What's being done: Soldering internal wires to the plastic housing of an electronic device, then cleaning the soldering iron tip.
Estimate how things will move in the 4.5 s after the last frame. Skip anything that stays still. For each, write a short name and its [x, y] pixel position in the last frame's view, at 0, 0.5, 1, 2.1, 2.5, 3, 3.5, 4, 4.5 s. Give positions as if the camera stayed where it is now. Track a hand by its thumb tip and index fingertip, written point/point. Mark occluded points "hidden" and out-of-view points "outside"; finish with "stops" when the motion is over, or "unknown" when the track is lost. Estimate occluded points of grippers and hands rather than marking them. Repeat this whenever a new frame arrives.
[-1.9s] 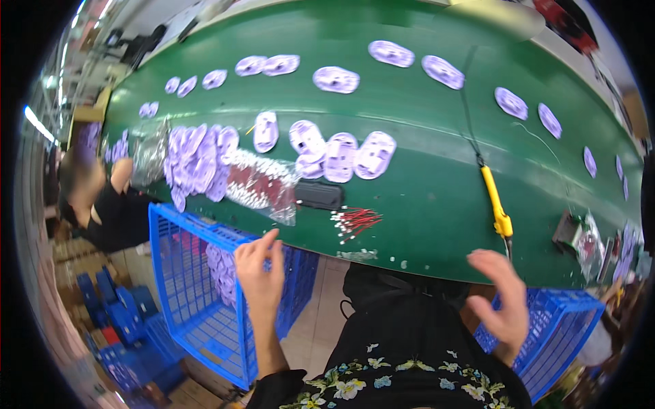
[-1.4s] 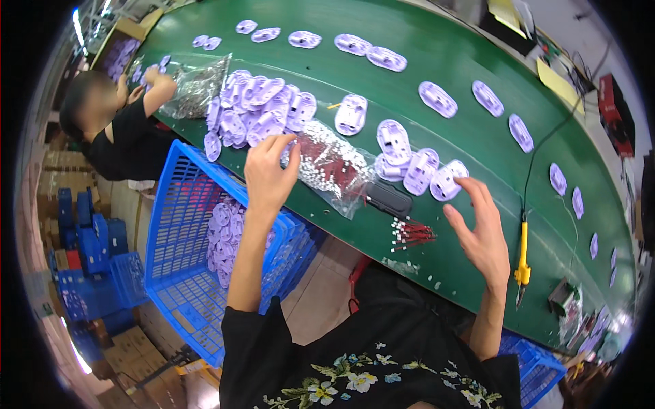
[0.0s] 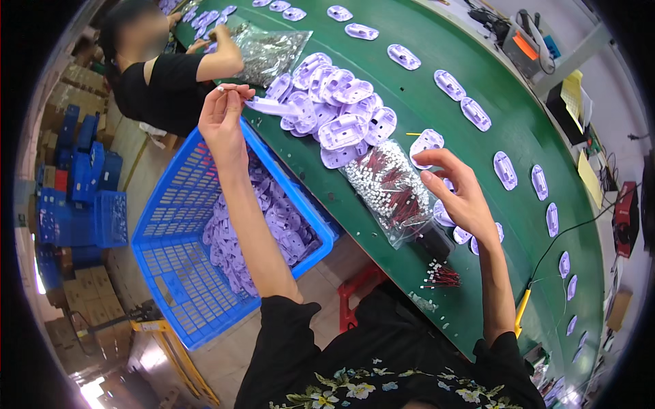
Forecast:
purple plastic housing with wire: [271, 106] [416, 211] [424, 234] [449, 252] [455, 255] [464, 242] [513, 92] [472, 34] [465, 16]
left hand: [234, 91]/[235, 86] [400, 151]/[399, 139] [411, 192]/[395, 159] [421, 272]/[429, 265] [422, 274]/[434, 272] [427, 258]/[436, 253] [364, 235]/[363, 227] [354, 244]/[354, 237] [355, 244]/[358, 235]
right hand: [421, 174]/[417, 156] [426, 225]/[414, 185] [434, 244]/[435, 209] [445, 264]/[455, 237] [447, 265]/[455, 244] [457, 249]/[464, 238] [509, 91]/[504, 96] [471, 32]/[471, 38] [479, 35]/[478, 35]

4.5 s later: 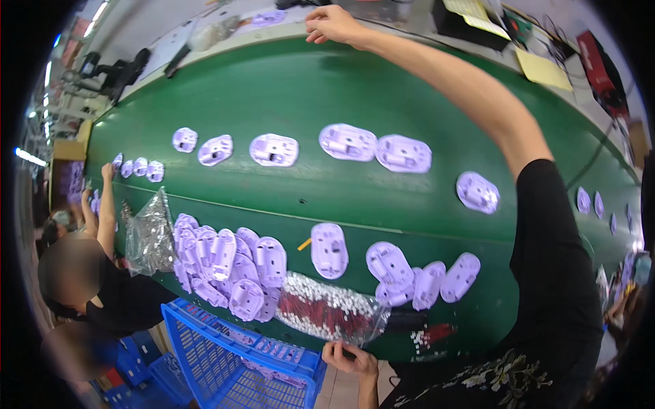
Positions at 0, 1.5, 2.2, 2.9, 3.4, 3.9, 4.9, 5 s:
purple plastic housing: [477, 192] [487, 195] [319, 284] [281, 287] [300, 261] [297, 260] [300, 273] [318, 274]
purple plastic housing: hidden [547, 174] [516, 138] [587, 167] [474, 261] [329, 264] [319, 270] [325, 274]
purple plastic housing: [498, 138] [498, 138] [514, 144] [582, 175] [475, 286] [337, 281] [368, 280] [368, 280]
left hand: [343, 344]/[338, 340] [470, 203]/[478, 169] [331, 273]/[296, 261] [293, 272]/[267, 264] [299, 243]/[283, 224] [292, 250]/[283, 243] [290, 250]/[278, 236] [269, 228]/[254, 207]
right hand: [299, 24]/[302, 23] [543, 186]/[550, 158] [519, 158]/[520, 121] [585, 188]/[592, 153] [485, 279]/[477, 240] [356, 262]/[320, 248] [341, 257]/[300, 258] [349, 262]/[303, 261]

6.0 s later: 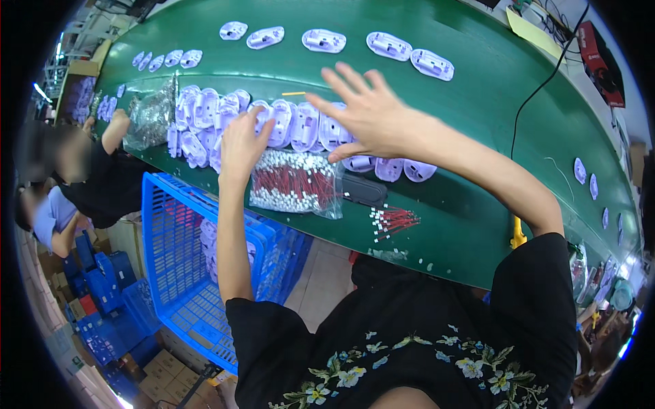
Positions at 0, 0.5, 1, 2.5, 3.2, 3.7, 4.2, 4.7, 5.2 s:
black case: [364, 190] [364, 190] [364, 190] [230, 203] [208, 194] [208, 181] [223, 191] stops
blue plastic crate of purple housings: [205, 266] [205, 266] [205, 266] [205, 266] [209, 271] [211, 276] [230, 279] [229, 278] [246, 283]
left hand: [270, 125]/[260, 115] [277, 196]/[271, 183] [327, 195]/[319, 187] [233, 244]/[222, 239] [273, 229]/[255, 234] [269, 264]/[259, 258] [297, 278]/[294, 270] [279, 290]/[265, 276] [248, 364]/[240, 374]
right hand: [335, 158]/[312, 102] [510, 365]/[525, 338] [483, 311]/[488, 295] [241, 218]/[256, 191] [222, 199]/[220, 187] [223, 193]/[214, 184] [242, 201]/[229, 195] [228, 207]/[215, 197] [296, 279]/[288, 272]

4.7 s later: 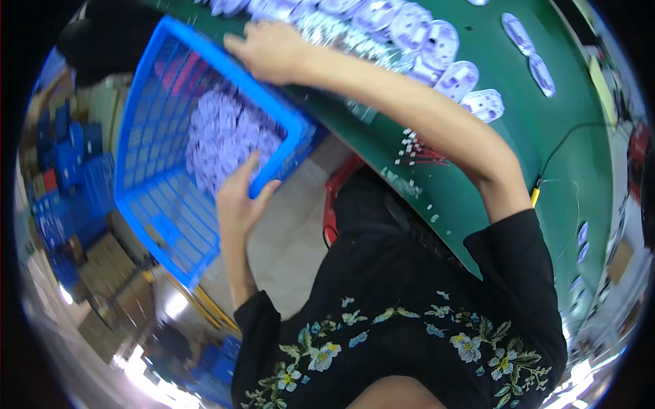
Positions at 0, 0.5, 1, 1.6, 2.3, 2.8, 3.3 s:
blue plastic crate of purple housings: [205, 148] [218, 161] [232, 165] [236, 163] [245, 165] stops
yellow soldering iron: [535, 196] [535, 196] [535, 196] [535, 196] [535, 196] [513, 227] [511, 202]
left hand: [259, 180]/[251, 157] [188, 260]/[176, 269] [199, 275]/[188, 285] [183, 114]/[162, 98] [309, 62]/[307, 25] [414, 144]/[429, 133] [457, 187]/[474, 176]
right hand: [246, 59]/[236, 44] [286, 173]/[280, 161] [316, 179]/[310, 173] [317, 206]/[320, 201] [460, 210]/[473, 197] [522, 212]/[525, 221] [528, 194]/[522, 201]

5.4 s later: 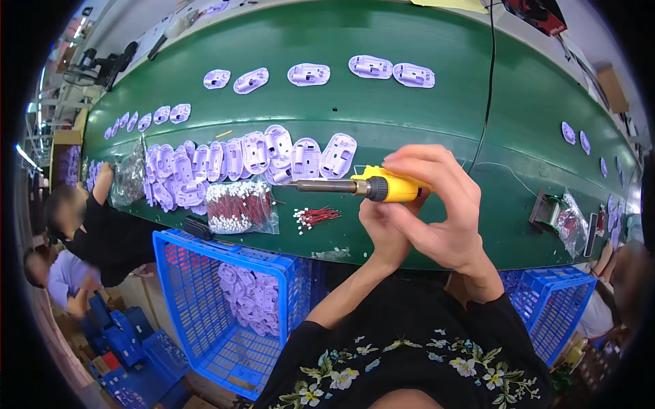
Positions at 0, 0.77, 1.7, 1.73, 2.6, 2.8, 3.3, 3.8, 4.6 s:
yellow soldering iron: [381, 186] [390, 185] [446, 159] [446, 159] [444, 152] stops
left hand: [414, 192]/[401, 171] [418, 208]/[416, 187] unknown
right hand: [383, 208]/[389, 165] [388, 196]/[388, 170] [442, 169]/[442, 153] [443, 169]/[442, 154] [451, 158]/[445, 146] [462, 185]/[463, 163] [453, 258]/[457, 252] [365, 214]/[363, 209] [421, 253]/[427, 244]

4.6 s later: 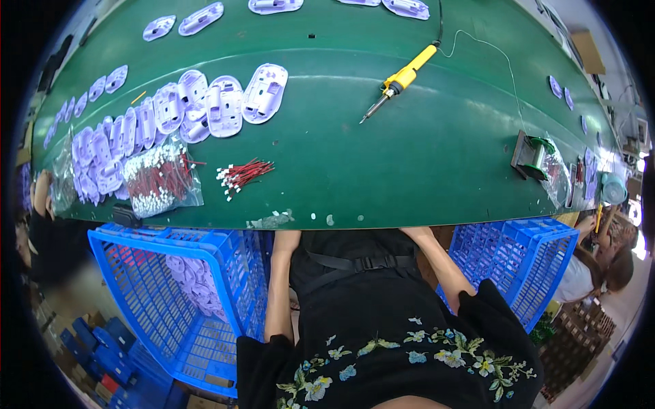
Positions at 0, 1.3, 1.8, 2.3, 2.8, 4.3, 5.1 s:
left hand: [303, 211]/[299, 200] [393, 213]/[387, 204] [408, 282]/[421, 285] [418, 295]/[425, 284] [394, 263]/[399, 250] [336, 225]/[329, 214] [412, 233]/[412, 207]
right hand: [384, 210]/[389, 199] [393, 246]/[393, 245] [415, 256]/[410, 249] [382, 247]/[388, 239] [370, 231]/[368, 218] [371, 215]/[372, 195] [380, 237]/[384, 210]

